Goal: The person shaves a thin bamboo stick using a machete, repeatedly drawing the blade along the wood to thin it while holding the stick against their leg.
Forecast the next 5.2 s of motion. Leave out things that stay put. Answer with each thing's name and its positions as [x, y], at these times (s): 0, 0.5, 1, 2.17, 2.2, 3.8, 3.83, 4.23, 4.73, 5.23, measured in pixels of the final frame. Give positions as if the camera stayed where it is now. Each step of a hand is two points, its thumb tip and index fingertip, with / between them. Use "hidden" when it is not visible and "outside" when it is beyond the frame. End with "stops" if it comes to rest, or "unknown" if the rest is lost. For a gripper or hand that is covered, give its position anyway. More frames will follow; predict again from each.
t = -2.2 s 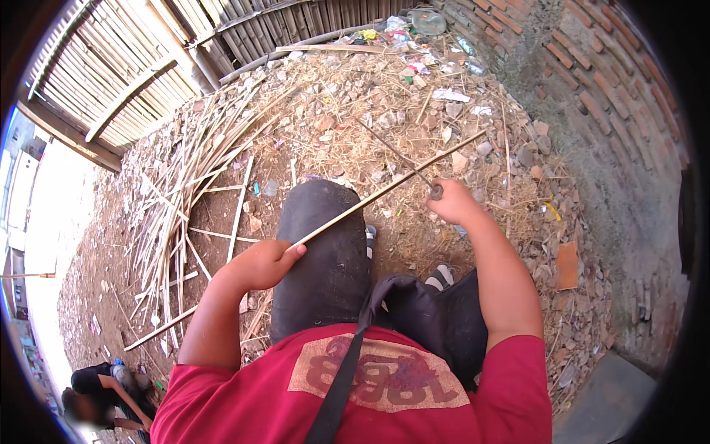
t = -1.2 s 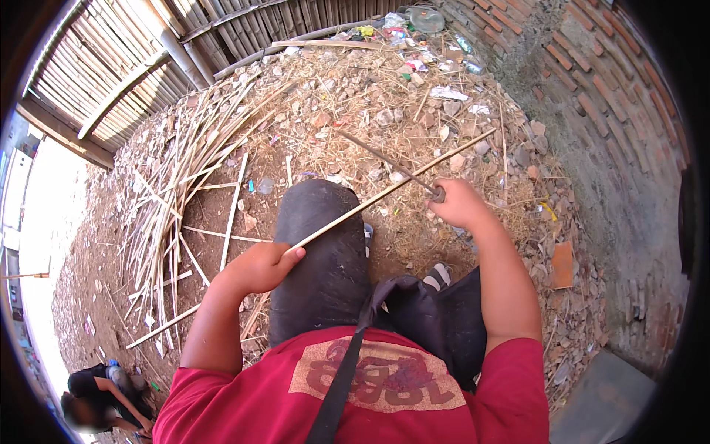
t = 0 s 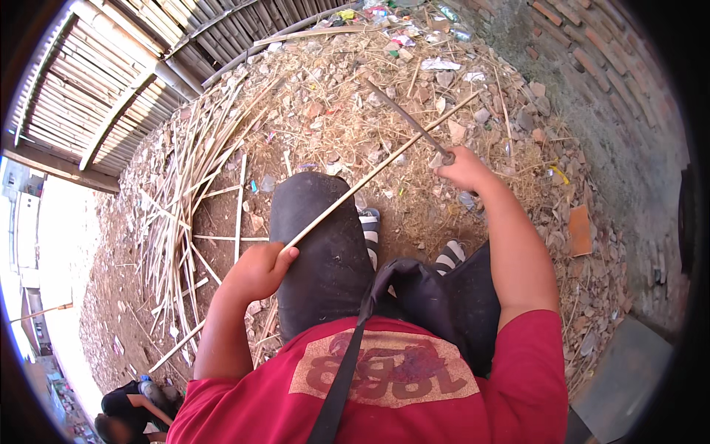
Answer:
machete: [419, 129] [429, 127] [412, 141] [426, 131] [421, 132] [391, 156] [385, 162] [394, 151] [390, 156] [386, 167]
right hand: [435, 173]/[439, 165] [445, 171]/[449, 166] [431, 178]/[442, 170] [434, 173]/[444, 171] [433, 174]/[441, 169] [434, 187]/[432, 168] stops

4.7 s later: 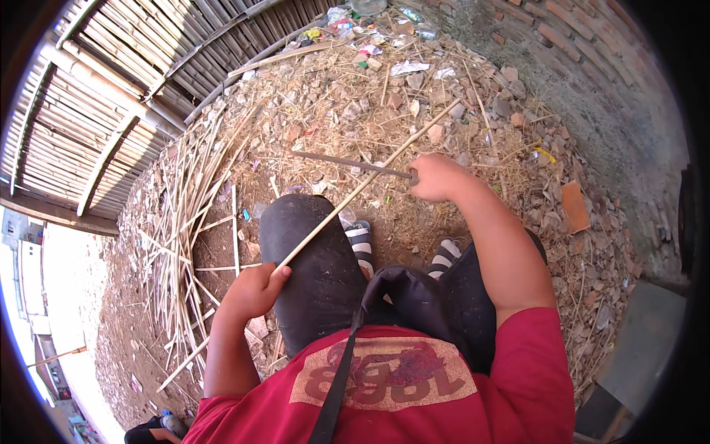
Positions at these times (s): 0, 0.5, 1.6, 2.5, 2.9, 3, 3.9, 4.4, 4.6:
machete: [369, 168] [367, 178] [394, 144] [388, 148] [392, 148] [373, 154] [407, 143] [397, 141] [363, 175]
right hand: [418, 192]/[418, 177] [419, 191]/[416, 178] [418, 185]/[420, 172] [417, 183]/[418, 174] [417, 185]/[418, 174] [410, 188]/[411, 176] [419, 176]/[426, 164] [412, 182]/[421, 169] [404, 198]/[407, 180]

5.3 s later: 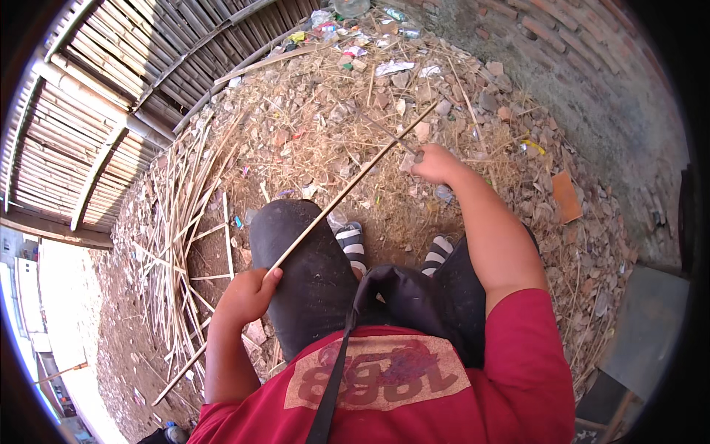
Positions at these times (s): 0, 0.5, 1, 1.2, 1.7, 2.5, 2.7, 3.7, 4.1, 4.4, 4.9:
machete: [401, 142] [375, 146] [381, 140] [338, 187] [340, 188] [343, 172] [380, 148] [355, 160] [364, 157] [371, 152] [361, 158]
right hand: [409, 172]/[415, 164] [395, 182]/[399, 169] [402, 178]/[406, 167] [384, 202]/[384, 187] [386, 204]/[392, 190] [385, 197]/[387, 183] [400, 183]/[402, 175] [399, 184]/[397, 173] [398, 188]/[402, 175] [402, 190]/[405, 179] [400, 186]/[399, 177]

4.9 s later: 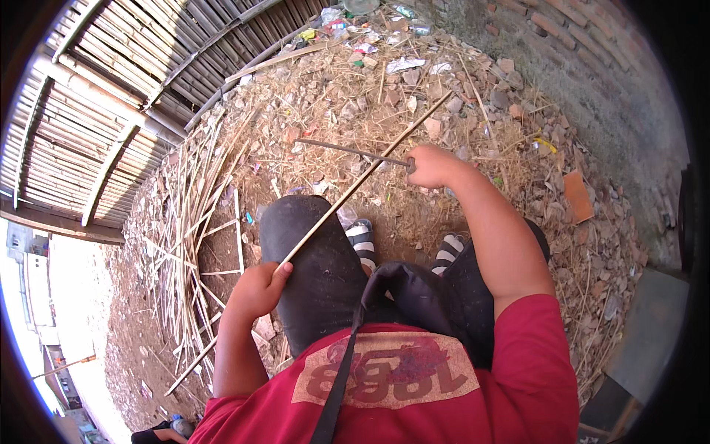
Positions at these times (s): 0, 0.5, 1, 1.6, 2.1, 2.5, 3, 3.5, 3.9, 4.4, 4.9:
machete: [371, 155] [370, 153] [359, 167] [368, 149] [367, 150] [381, 135] [376, 131] [383, 125] [382, 128] [385, 132] [388, 132]
right hand: [410, 183]/[408, 174] [411, 177]/[413, 168] [407, 183]/[406, 173] [400, 185]/[406, 174] [409, 176]/[409, 169] [415, 166]/[419, 159] [405, 165]/[412, 157] stops

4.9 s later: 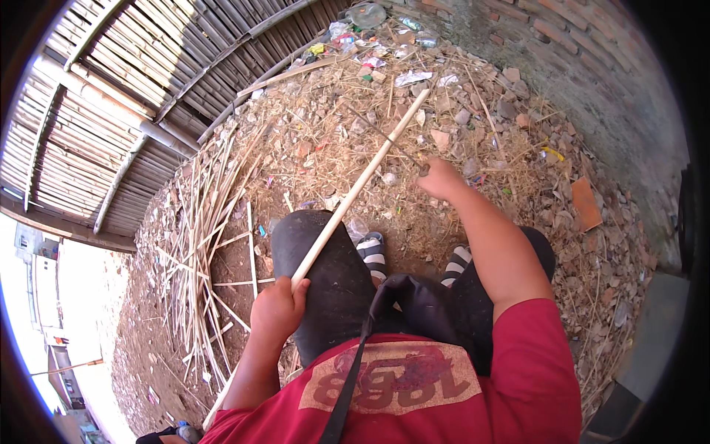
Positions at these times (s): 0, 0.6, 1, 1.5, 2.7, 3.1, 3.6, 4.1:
machete: [397, 147] [391, 144] [390, 142] [397, 140] [368, 178] [391, 153] [379, 165] [369, 167]
right hand: [415, 181]/[419, 174] [411, 181]/[419, 175] [409, 182]/[415, 175] [415, 181]/[420, 175] [411, 197]/[412, 189] [412, 189]/[417, 176] [413, 195]/[411, 186] [411, 196]/[408, 187]

